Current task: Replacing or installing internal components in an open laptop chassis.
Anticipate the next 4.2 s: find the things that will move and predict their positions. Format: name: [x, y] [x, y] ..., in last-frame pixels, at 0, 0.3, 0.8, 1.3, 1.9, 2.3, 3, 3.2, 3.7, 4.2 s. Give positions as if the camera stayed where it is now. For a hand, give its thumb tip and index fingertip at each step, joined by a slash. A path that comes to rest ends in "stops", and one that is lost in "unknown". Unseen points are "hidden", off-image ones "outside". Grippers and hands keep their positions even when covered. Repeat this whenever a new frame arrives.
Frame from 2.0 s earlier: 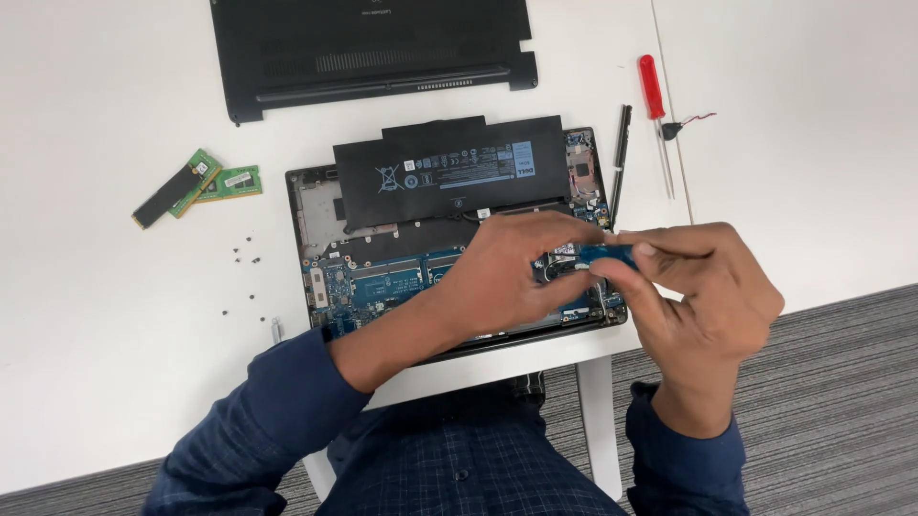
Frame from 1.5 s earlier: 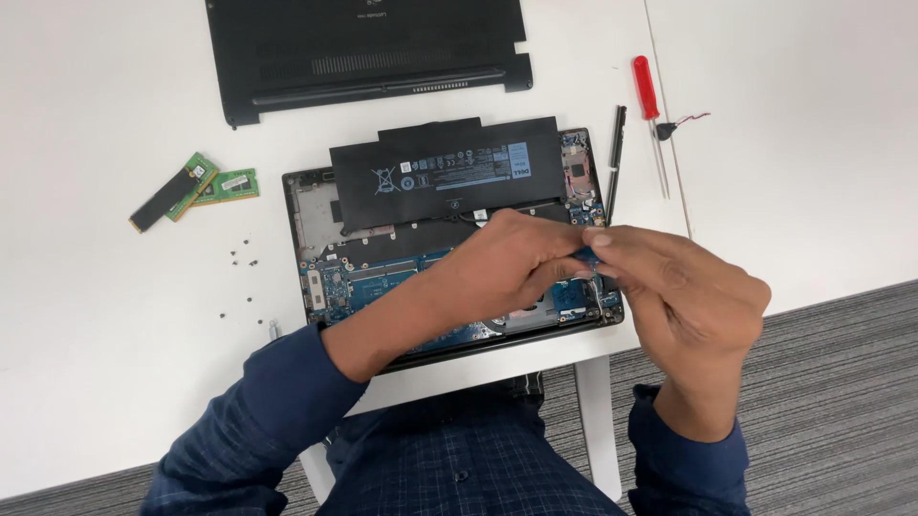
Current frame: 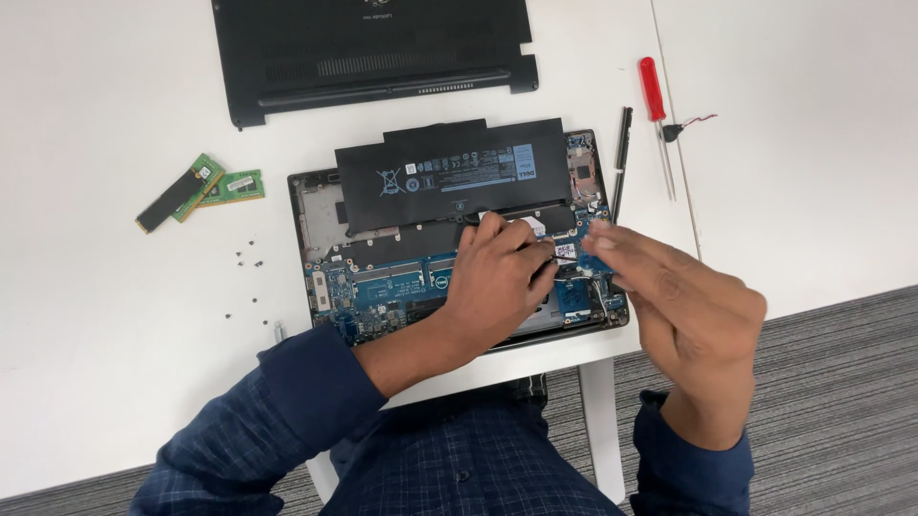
left hand: [553, 271]/[550, 251] [552, 271]/[551, 253] [536, 276]/[532, 269] [560, 313]/[540, 306] [553, 267]/[545, 256] [549, 265]/[549, 254] [578, 283]/[597, 243] [587, 284]/[590, 240] [569, 293]/[563, 278] [574, 291]/[595, 240]
right hand: [613, 258]/[602, 236] [587, 267]/[622, 249] [619, 256]/[615, 236] [615, 248]/[643, 274] [582, 269]/[607, 249] [595, 262]/[621, 243] [600, 258]/[606, 237] [588, 264]/[603, 239] [602, 274]/[584, 268] [585, 276]/[582, 260]

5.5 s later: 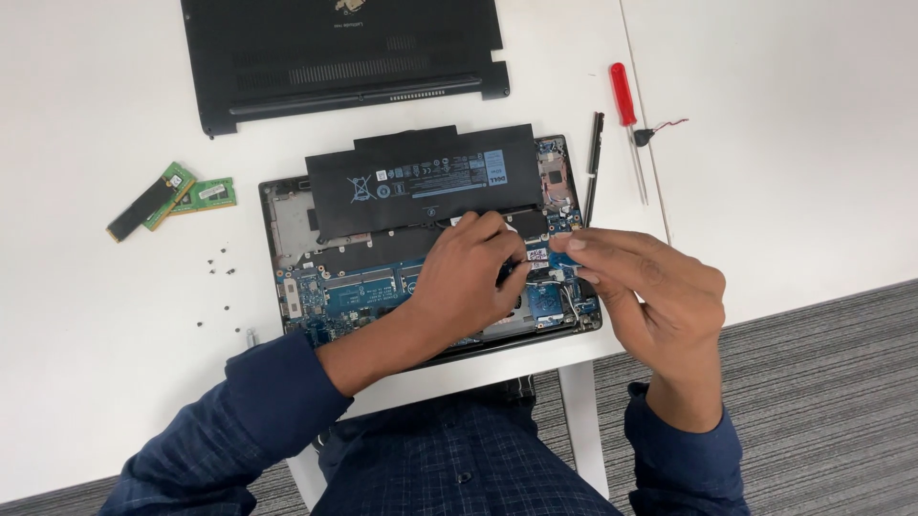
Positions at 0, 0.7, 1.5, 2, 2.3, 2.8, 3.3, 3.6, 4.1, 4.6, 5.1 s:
blue-handled screwdriver: [561, 261] [559, 262] [552, 263] [551, 260] [550, 258] [556, 256] [545, 261] [544, 260] [546, 257] [654, 235] [599, 163]
left hand: [523, 270]/[514, 261] [520, 280]/[519, 253] [523, 269]/[519, 252] [524, 270]/[519, 254] [525, 269]/[520, 254] [521, 268]/[522, 250] [518, 268]/[520, 252] [518, 269]/[521, 251] [521, 268]/[522, 253] [492, 309]/[489, 254] [487, 312]/[472, 257]
right hand: [584, 258]/[575, 242] [583, 261]/[572, 242] [581, 264]/[569, 250] [578, 256]/[565, 245] [581, 255]/[564, 238] [575, 256]/[569, 234] [572, 263]/[563, 245] [568, 266]/[564, 248] [565, 254]/[563, 233] [672, 190]/[714, 172] [585, 172]/[603, 149]

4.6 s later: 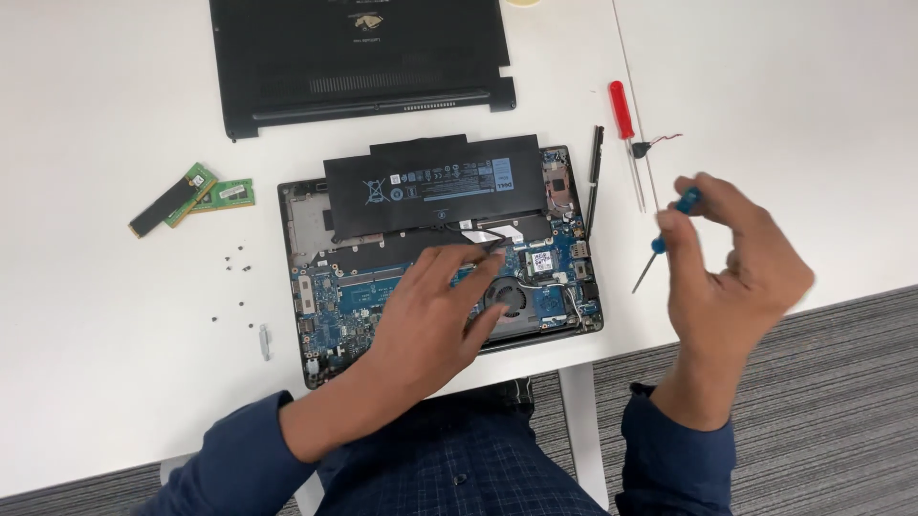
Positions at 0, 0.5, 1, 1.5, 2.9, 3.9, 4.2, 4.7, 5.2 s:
blue-handled screwdriver: [661, 241] [607, 171] [637, 211] stops
thin antenna cable: [552, 285] [552, 285] [552, 285] [552, 285] [521, 284] [529, 281] [538, 275] [527, 295] [524, 294]
left hand: [499, 311]/[498, 257] [493, 314]/[480, 260] [493, 366]/[500, 254] [475, 367]/[481, 265] [512, 270]/[503, 271] [513, 261]/[509, 269] [518, 265]/[517, 270] [513, 285]/[508, 294] [509, 284]/[499, 295]
right hand: [678, 198]/[720, 182] [591, 179]/[609, 157] [582, 242]/[597, 216] [579, 248]/[587, 224] [525, 293]/[531, 279] [530, 293]/[540, 270] [546, 286]/[550, 276] [531, 302]/[534, 294] [526, 305]/[530, 293]

